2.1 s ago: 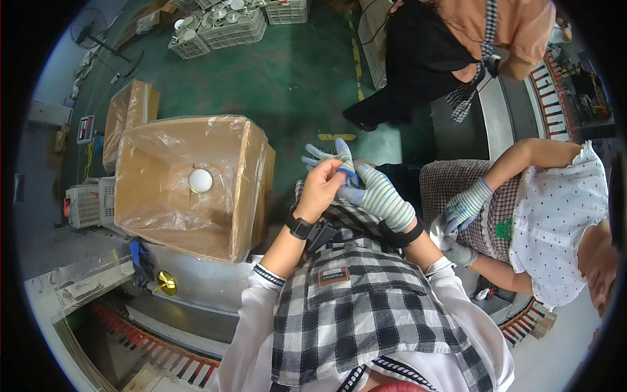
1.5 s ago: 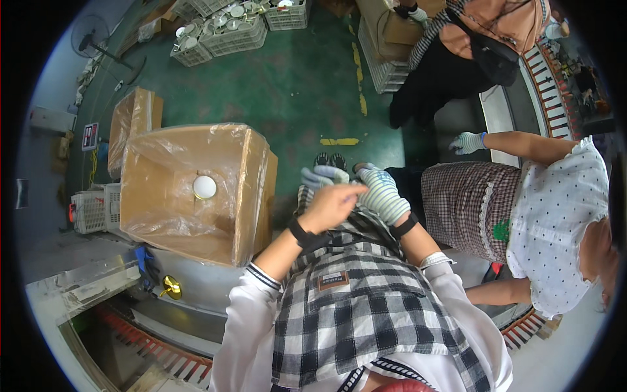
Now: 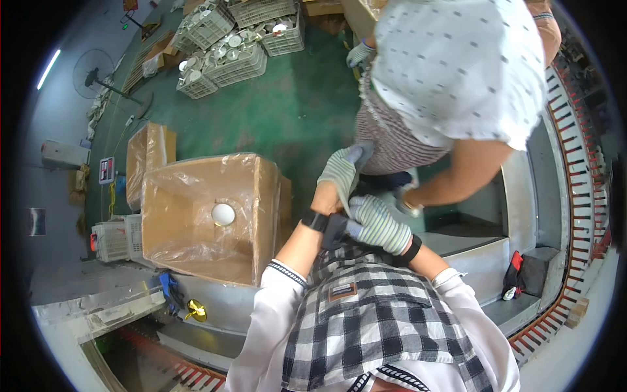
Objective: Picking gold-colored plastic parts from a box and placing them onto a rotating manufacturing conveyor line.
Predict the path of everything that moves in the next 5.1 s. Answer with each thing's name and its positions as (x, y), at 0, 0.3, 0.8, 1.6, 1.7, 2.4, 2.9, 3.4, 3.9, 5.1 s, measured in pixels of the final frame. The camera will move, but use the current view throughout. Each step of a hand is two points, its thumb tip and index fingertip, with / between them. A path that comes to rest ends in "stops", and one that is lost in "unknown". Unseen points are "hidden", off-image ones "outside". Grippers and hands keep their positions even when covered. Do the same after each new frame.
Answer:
left hand: (357, 153)/(367, 144) (347, 166)/(355, 162) (342, 154)/(335, 142) unknown
right hand: (349, 224)/(354, 218) (330, 226)/(336, 219) (335, 188)/(346, 182) (388, 187)/(391, 188) (391, 186)/(394, 185) (388, 193)/(388, 196) (380, 206)/(381, 201) (370, 200)/(373, 196) (371, 206)/(369, 201) (353, 196)/(353, 194)

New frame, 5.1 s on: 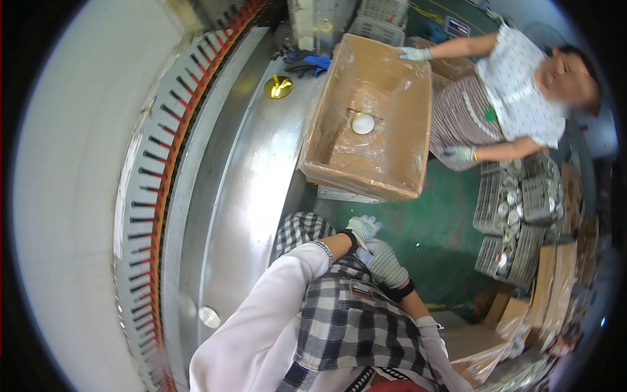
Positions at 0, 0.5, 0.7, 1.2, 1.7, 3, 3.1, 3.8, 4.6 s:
gold lid with ring handle: hidden hidden hidden (172, 45) (172, 45) (172, 45) (172, 45) (172, 45) (173, 159)
left hand: (374, 236)/(378, 227) (343, 234)/(332, 221) (315, 209)/(300, 197) (292, 282)/(285, 282) (314, 275)/(304, 273) (279, 284)/(276, 288) (279, 285)/(276, 289) (289, 295)/(288, 299) (241, 235)/(231, 223)
right hand: (360, 252)/(360, 252) (327, 249)/(333, 242) (317, 236)/(313, 236) (361, 181)/(363, 157) (389, 164)/(389, 147) (348, 180)/(349, 175) (346, 180)/(347, 175) (242, 78)/(248, 44) (209, 167)/(183, 140)

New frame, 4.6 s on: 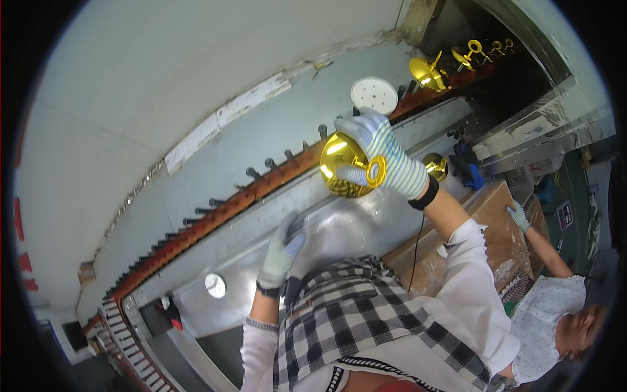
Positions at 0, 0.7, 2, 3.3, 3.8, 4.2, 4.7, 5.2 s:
gold lid with ring handle: (349, 165) (339, 227) (408, 194) hidden hidden hidden (483, 226) (483, 226)
gold lid with ring handle: (463, 61) (463, 61) (463, 61) (362, 94) (339, 131) (354, 211) (495, 182) hidden
left hand: (303, 234)/(299, 214) (310, 235)/(320, 206) (353, 203)/(383, 199) (302, 251)/(304, 250) (301, 258)/(300, 255) (301, 255)/(297, 253) (309, 223)/(308, 222) (323, 221)/(322, 219)
right hand: (339, 171)/(337, 126) (382, 231)/(387, 172) (439, 189)/(429, 186) (341, 81)/(342, 73) (312, 132)/(302, 118) (319, 208)/(297, 189) (484, 180)/(484, 174) (467, 221)/(480, 212)

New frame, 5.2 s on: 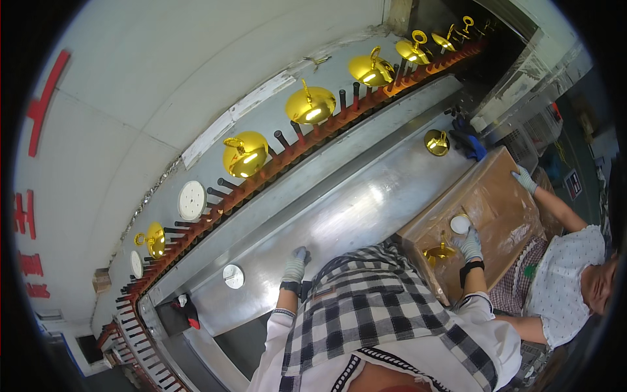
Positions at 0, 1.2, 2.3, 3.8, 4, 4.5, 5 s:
gold lid with ring handle: (245, 154) (335, 220) (460, 136) stops
gold lid with ring handle: (370, 69) (370, 69) (330, 109) (495, 223) (498, 231) (499, 212) (473, 235)
left hand: (303, 247)/(304, 245) (291, 261)/(295, 259) (290, 264)/(296, 262) (280, 230)/(282, 235) (288, 230)/(288, 233) (282, 251)/(280, 248) (294, 252)/(292, 249)
right hand: (455, 235)/(470, 224) (327, 218)/(318, 202) (312, 111)/(312, 97) (488, 227)/(475, 223) (498, 231)/(488, 229) (495, 213)/(485, 211) (472, 230)/(463, 232)

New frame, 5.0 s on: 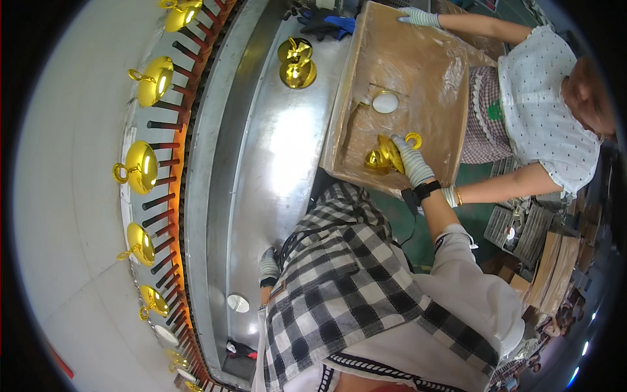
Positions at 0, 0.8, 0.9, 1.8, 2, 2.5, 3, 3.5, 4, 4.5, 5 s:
gold lid with ring handle: (140, 244) (140, 244) (140, 244) (182, 315) (220, 319) (223, 270) (389, 97) hidden hidden hidden hidden
gold lid with ring handle: (155, 80) (155, 80) (155, 80) (165, 154) (159, 177) (178, 223) (411, 100) hidden hidden hidden hidden
gold lid with ring handle: hidden (75, 103) (75, 103) (75, 103) (75, 103) (75, 103) (75, 103) (75, 103) (106, 193) (74, 355) (274, 85)
left hand: (275, 250)/(273, 247) (262, 269)/(263, 265) (253, 270)/(252, 267) (169, 324)/(145, 319) (206, 324)/(188, 319) (198, 277)/(193, 255) (391, 88)/(371, 79) (156, 128)/(119, 145) (143, 169)/(124, 167) (171, 229)/(136, 216) (226, 153)/(179, 134)
right hand: (393, 136)/(387, 138) (164, 231)/(132, 210) (150, 226)/(122, 204) (161, 165)/(139, 132) (140, 198)/(131, 176) (163, 233)/(142, 222) (418, 87)/(407, 91) (402, 110)/(405, 100) (369, 112)/(369, 95) (270, 190)/(256, 166) (327, 108)/(298, 77)

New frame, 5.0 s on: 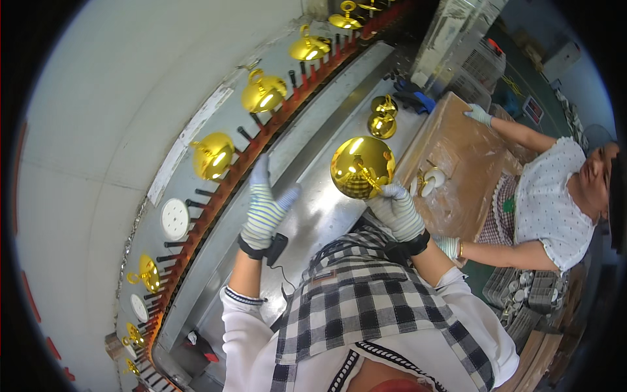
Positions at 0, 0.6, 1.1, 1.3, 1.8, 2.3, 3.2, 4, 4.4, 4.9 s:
gold lid with ring handle: (362, 168) (419, 160) (463, 173) (465, 176) (463, 167) (463, 164) (475, 162) (473, 141) (494, 120) hidden
gold lid with ring handle: (309, 47) (309, 47) (309, 47) (309, 47) (309, 47) (213, 156) (299, 204) stops
gold lid with ring handle: hidden (367, 15) (367, 15) (367, 15) (367, 15) (367, 15) (367, 15) (253, 80) (218, 96) outside
left hand: (299, 190)/(266, 157) (208, 129)/(200, 127) (204, 141)/(185, 139) (199, 152)/(181, 149) (184, 193)/(156, 200) (208, 143)/(197, 150) (361, 143)/(335, 123) (226, 89)/(209, 85) (189, 108)/(170, 105) (260, 60)/(234, 26)
right hand: (382, 189)/(369, 158) (419, 188)/(409, 158) (461, 189)/(453, 182) (465, 189)/(459, 181) (464, 179)/(458, 172) (465, 178)/(458, 169) (477, 183)/(471, 169) (476, 168)/(470, 162) (494, 139)/(485, 133) (450, 127)/(430, 129)

